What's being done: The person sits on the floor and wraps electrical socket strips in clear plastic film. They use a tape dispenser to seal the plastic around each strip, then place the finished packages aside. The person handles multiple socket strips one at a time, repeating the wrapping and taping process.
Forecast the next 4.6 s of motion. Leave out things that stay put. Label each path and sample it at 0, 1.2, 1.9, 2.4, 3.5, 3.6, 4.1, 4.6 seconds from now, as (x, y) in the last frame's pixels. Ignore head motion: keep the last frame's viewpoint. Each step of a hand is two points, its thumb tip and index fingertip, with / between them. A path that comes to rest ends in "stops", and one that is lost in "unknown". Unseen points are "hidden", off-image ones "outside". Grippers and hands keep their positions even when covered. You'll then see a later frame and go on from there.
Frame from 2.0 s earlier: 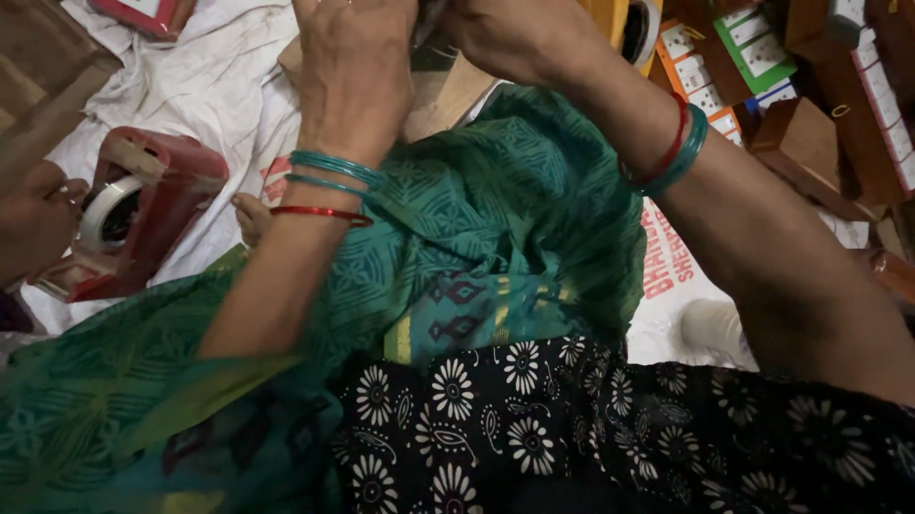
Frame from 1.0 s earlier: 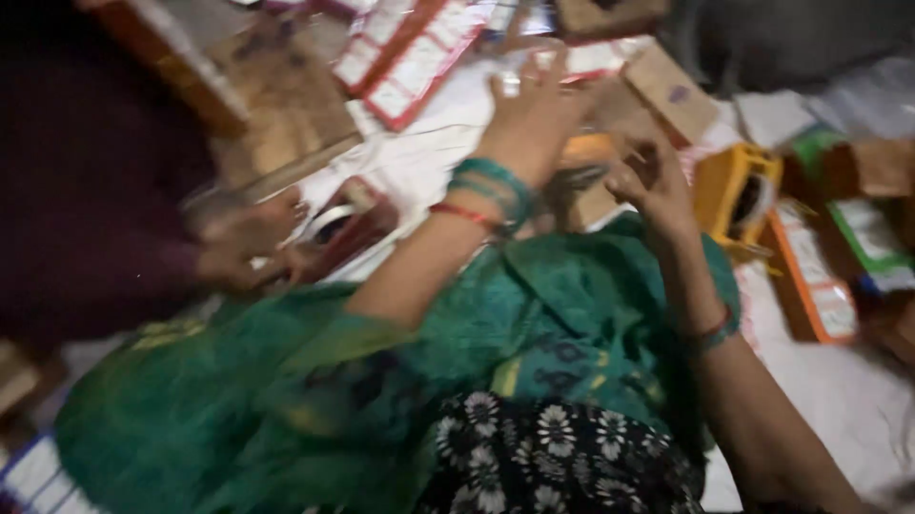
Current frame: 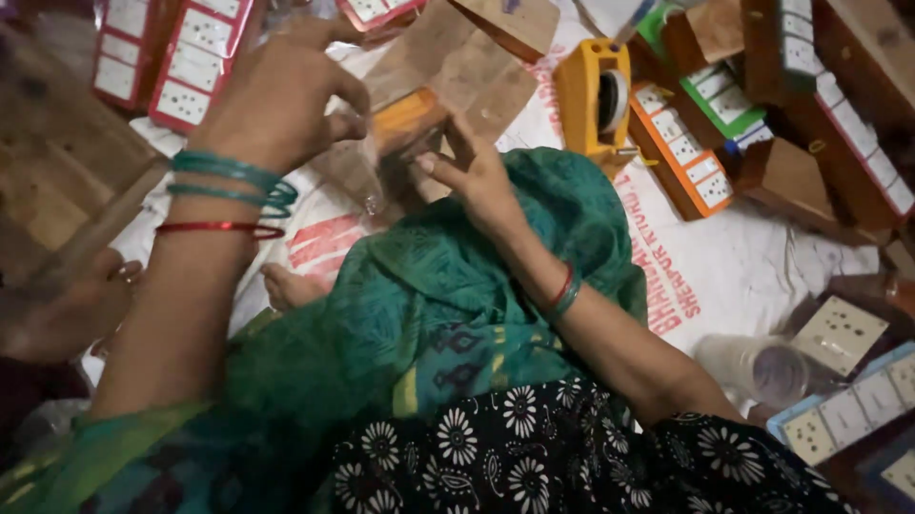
orange socket strip in clear plastic film: (405, 131) (407, 137) (438, 127) (428, 104) (420, 110) (422, 107) (422, 102) (432, 121)
left hand: (350, 134)/(359, 117) (401, 84)/(399, 81) (451, 145)/(443, 75) (429, 119)/(423, 106) (418, 83)/(400, 83) (421, 79)/(406, 74) (418, 89)/(337, 22) (413, 98)/(406, 74)
right hand: (427, 167)/(437, 108) (447, 138)/(429, 135) (431, 94)/(420, 57) (434, 81)/(426, 51) (426, 95)/(425, 61) (429, 88)/(428, 57) (439, 85)/(421, 69) (440, 90)/(431, 82)

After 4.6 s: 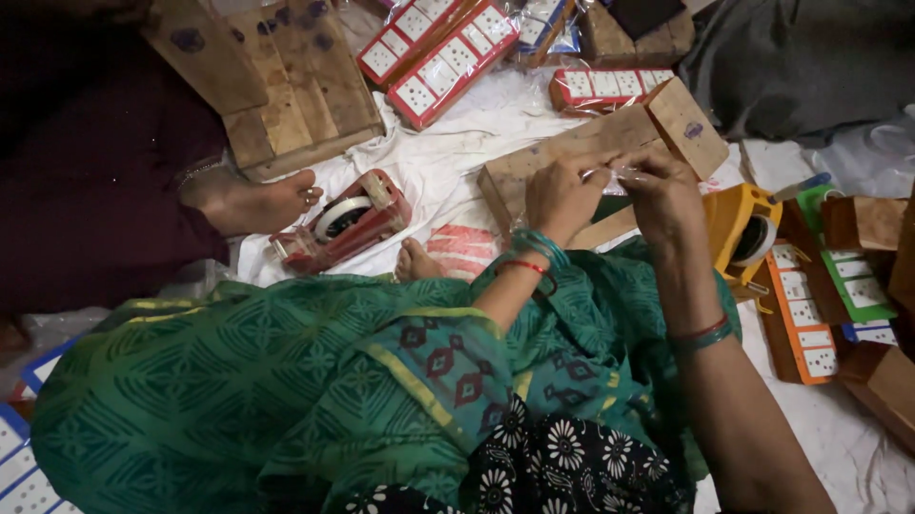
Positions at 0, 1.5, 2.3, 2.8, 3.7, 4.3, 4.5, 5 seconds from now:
left hand: (609, 169)/(610, 150) (604, 201)/(607, 187) (603, 197)/(604, 183) (599, 216)/(606, 197) (611, 204)/(617, 191) (610, 211)/(614, 168) (605, 207)/(628, 167) (605, 221)/(631, 168)
right hand: (626, 173)/(623, 163) (751, 255)/(742, 256) (734, 323)/(725, 310) (775, 272)/(774, 268) (637, 194)/(661, 181) (577, 243)/(588, 230) (575, 250)/(579, 227) (578, 243)/(581, 225)

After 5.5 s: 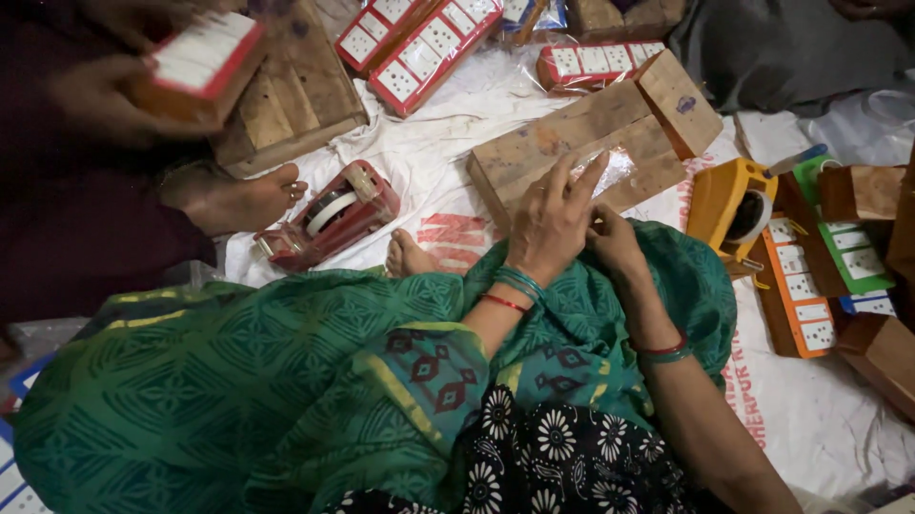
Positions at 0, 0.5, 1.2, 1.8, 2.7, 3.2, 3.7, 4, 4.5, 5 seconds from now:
left hand: (587, 205)/(604, 154) (593, 196)/(608, 153) (601, 197)/(615, 153) (591, 189)/(611, 150) (600, 197)/(614, 157) (591, 190)/(611, 151) (604, 191)/(616, 160) (599, 193)/(617, 160) (592, 191)/(568, 116) (590, 188)/(574, 115)
right hand: (575, 221)/(575, 211) (575, 219)/(576, 196) (575, 219)/(576, 193) (573, 222)/(578, 192) (579, 220)/(579, 198) (581, 222)/(582, 196) (619, 209)/(616, 192) (776, 197)/(786, 192) (754, 225)/(750, 225) (741, 234)/(740, 235)

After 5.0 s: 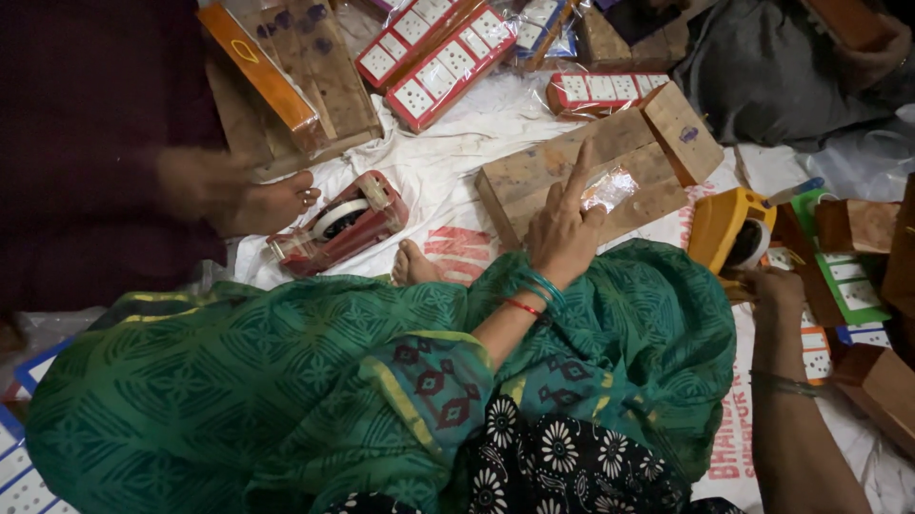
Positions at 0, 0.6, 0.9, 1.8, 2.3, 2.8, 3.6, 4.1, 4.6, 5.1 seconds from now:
orange socket strip in clear plastic film: (605, 193) (601, 190) (602, 193) (605, 193) (606, 194) (609, 197) (535, 200) (526, 209) (575, 203) (577, 204)
left hand: (598, 210)/(585, 139) (600, 207)/(617, 180) (602, 209)/(619, 185) (601, 205)/(565, 136) (610, 201)/(616, 177) (614, 208)/(616, 173) (506, 185)/(509, 162) (482, 213)/(466, 175) (565, 229)/(575, 192) (554, 226)/(572, 186)
right hand: (743, 263)/(741, 263) (743, 305)/(736, 310) (705, 311)/(701, 318) (642, 183)/(640, 185) (626, 195)/(641, 178) (626, 213)/(645, 199) (572, 264)/(573, 262) stops

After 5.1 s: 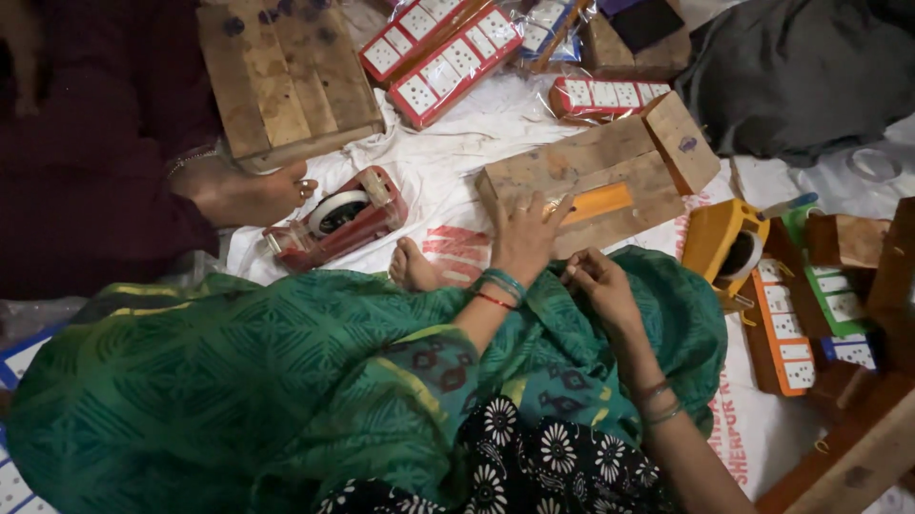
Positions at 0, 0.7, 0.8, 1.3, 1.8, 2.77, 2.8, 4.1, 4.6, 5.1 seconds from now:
orange socket strip in clear plastic film: (575, 210) (574, 209) (572, 210) (573, 209) (575, 208) (573, 209) (572, 210) (553, 212) (565, 213) (584, 216)
left hand: (551, 231)/(570, 192) (568, 236)/(579, 207) (585, 236)/(594, 203) (554, 228)/(574, 201) (556, 229)/(575, 203) (583, 223)/(587, 202) (587, 221)/(591, 199) (521, 237)/(533, 220) (550, 233)/(557, 212) (561, 236)/(575, 183)
right hand: (570, 269)/(569, 267) (572, 266)/(568, 259) (573, 267)/(567, 255) (574, 266)/(571, 266) (574, 265)/(571, 265) (574, 265)/(571, 262) (574, 265)/(570, 262) (744, 312)/(731, 319) (729, 300)/(717, 302) (593, 217)/(600, 209)

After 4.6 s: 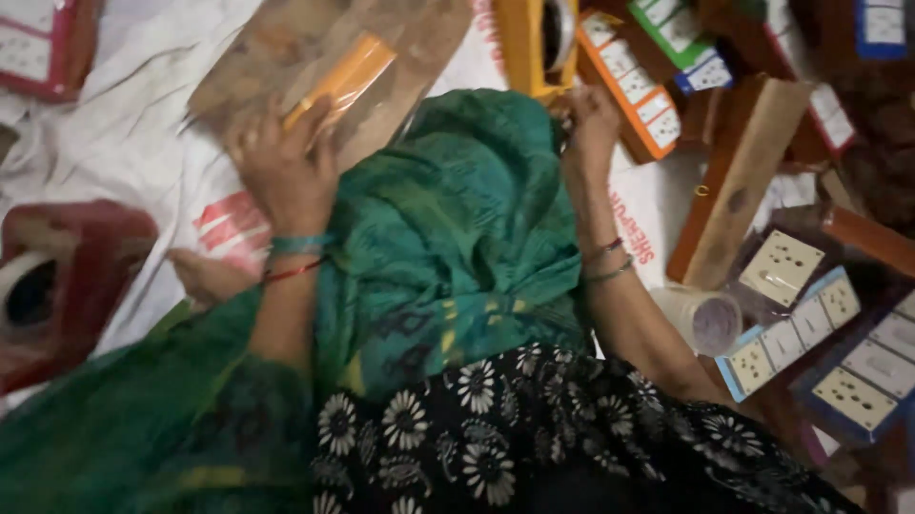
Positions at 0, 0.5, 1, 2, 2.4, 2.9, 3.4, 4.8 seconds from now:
orange socket strip in clear plastic film: (332, 97) (350, 90) (344, 83) (346, 76) (345, 75) (348, 72) (353, 86) (355, 82)
left hand: (332, 131)/(322, 101) (342, 129)/(295, 60) (337, 122)/(334, 84) (336, 120)/(326, 91) (335, 118)/(326, 90) (337, 123)/(326, 95) (333, 144)/(318, 111) (322, 143)/(309, 99)
right hand: (563, 86)/(554, 94) (364, 82)/(369, 66) (353, 103)/(371, 87) (616, 34)/(614, 31) (572, 42)/(564, 44) (597, 67)/(597, 70) (564, 122)/(560, 135) (345, 128)/(369, 121)

